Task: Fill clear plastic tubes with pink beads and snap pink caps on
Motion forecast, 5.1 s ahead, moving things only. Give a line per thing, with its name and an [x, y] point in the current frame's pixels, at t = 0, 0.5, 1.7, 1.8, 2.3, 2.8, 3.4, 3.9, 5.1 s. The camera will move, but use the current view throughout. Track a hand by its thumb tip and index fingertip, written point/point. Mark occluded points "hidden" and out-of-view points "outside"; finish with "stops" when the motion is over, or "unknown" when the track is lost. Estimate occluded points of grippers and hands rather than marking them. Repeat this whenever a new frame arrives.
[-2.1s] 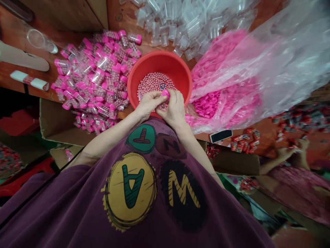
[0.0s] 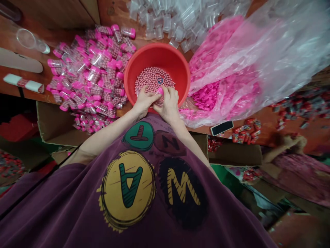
clear plastic tube: hidden hidden [152, 91] [161, 83] [143, 93] [152, 85] [153, 96] [151, 96] [163, 87]
left hand: [163, 92]/[155, 85] [163, 96]/[162, 98] [131, 96]/[130, 89] [129, 97]/[129, 89] [129, 97]/[129, 90] [150, 85]/[150, 85] [153, 90]/[157, 92] [153, 89]/[155, 93] [160, 90]/[168, 81]
right hand: [155, 103]/[159, 85] [155, 103]/[158, 88] [151, 92]/[151, 87] [162, 85]/[161, 83] [143, 95]/[139, 92] [151, 92]/[152, 78] [156, 94]/[155, 89] unknown

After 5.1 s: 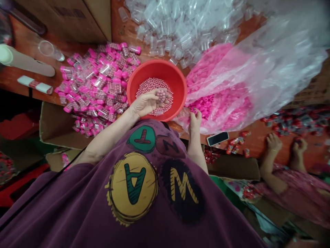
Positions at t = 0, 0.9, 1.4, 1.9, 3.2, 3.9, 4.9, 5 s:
clear plastic tube: [161, 96] [166, 101] [165, 99] [165, 100] [164, 106] [160, 109] [110, 85] [106, 82]
pink cap: hidden hidden [170, 97] [168, 96] [166, 102] [162, 105] [111, 79] [106, 77]
left hand: [159, 98]/[166, 91] [170, 100]/[169, 98] [164, 98]/[167, 95] [168, 99]/[169, 98] [171, 103]/[167, 106] [165, 106]/[163, 109] unknown
right hand: [191, 111]/[191, 107] [174, 96]/[174, 90] [174, 93]/[170, 90] [170, 98]/[166, 94] [160, 111]/[165, 100] [154, 114]/[160, 102] [152, 106]/[151, 101] [147, 107]/[147, 101]

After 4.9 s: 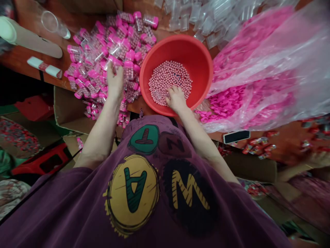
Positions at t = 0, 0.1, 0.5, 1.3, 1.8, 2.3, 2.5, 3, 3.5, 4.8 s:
clear plastic tube: hidden hidden [170, 84] [162, 86] [173, 88] [172, 94] [171, 94] [173, 93] [172, 94] [181, 88]
right hand: [167, 97]/[166, 91] [161, 97]/[161, 90] [169, 90]/[169, 80] [159, 89]/[157, 81] [178, 85]/[176, 73] [177, 94]/[177, 91] [175, 94]/[178, 91] [188, 88]/[185, 88] [213, 112]/[211, 110] [189, 88]/[187, 80]

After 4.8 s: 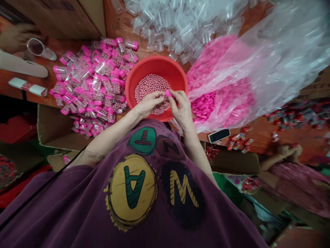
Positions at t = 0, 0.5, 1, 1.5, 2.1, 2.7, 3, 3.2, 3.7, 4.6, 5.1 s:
clear plastic tube: [162, 97] [163, 98] [165, 97] [165, 99] [164, 97] [165, 100] [163, 100] [165, 100] [162, 100] [154, 111] [106, 82]
pink cap: [168, 94] [168, 98] [170, 94] [168, 96] [166, 92] [168, 95] [166, 96] [168, 96] [164, 95] [156, 107] hidden
left hand: [169, 97]/[168, 95] [165, 99]/[166, 96] [167, 99]/[168, 94] [169, 98]/[168, 98] [171, 93]/[168, 94] [171, 96]/[169, 97] [167, 98]/[166, 98] [170, 99]/[169, 98] [167, 97]/[166, 99] [159, 109]/[160, 110] [113, 78]/[110, 73]
right hand: [169, 97]/[166, 91] [169, 102]/[165, 94] [170, 96]/[168, 92] [169, 98]/[166, 96] [170, 99]/[168, 90] [156, 104]/[166, 91] [161, 101]/[164, 95] [171, 92]/[169, 96] [157, 106]/[162, 93] [149, 115]/[153, 105] [157, 104]/[153, 99]

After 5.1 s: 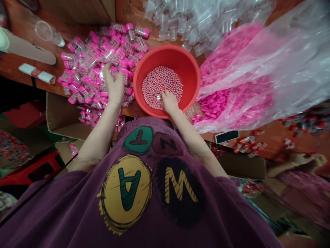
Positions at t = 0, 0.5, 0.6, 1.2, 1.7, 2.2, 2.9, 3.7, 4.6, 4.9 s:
clear plastic tube: [160, 97] [159, 100] [158, 101] [153, 94] [156, 93] [167, 90] [168, 93] [174, 94] [173, 96] [176, 95]
left hand: [122, 68]/[118, 63] [141, 99]/[142, 94] [140, 98]/[142, 94] [138, 96]/[143, 93] [153, 94]/[154, 87] [169, 94]/[170, 83] [167, 95]/[171, 86] [173, 96]/[178, 88] [181, 92]/[179, 93] [183, 94]/[184, 93]
right hand: [164, 99]/[161, 93] [157, 103]/[156, 101] [158, 104]/[155, 101] [156, 95]/[151, 96] [151, 96]/[153, 89] [172, 91]/[168, 90] [175, 92]/[171, 90] unknown

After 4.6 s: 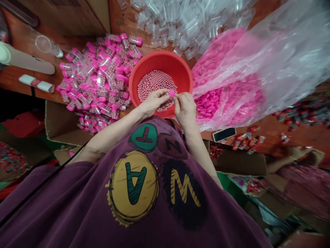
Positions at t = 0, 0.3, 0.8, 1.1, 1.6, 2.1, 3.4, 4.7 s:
clear plastic tube: [167, 97] [170, 96] [167, 95] [167, 94] [168, 96] [167, 98] [100, 73] hidden
pink cap: [172, 93] [176, 93] [172, 93] [170, 90] [173, 92] [170, 93] [103, 65] hidden
left hand: [174, 93]/[173, 94] [176, 95]/[177, 94] [172, 96]/[173, 95] [173, 88]/[171, 91] [173, 94]/[172, 93] [172, 94]/[171, 93] [103, 72]/[93, 59] [145, 101]/[145, 96]
right hand: [173, 97]/[170, 98] [176, 96]/[173, 90] [172, 96]/[167, 91] [172, 95]/[171, 86] [175, 93]/[175, 90] [160, 103]/[168, 85] [182, 101]/[181, 96] [161, 100]/[160, 92]

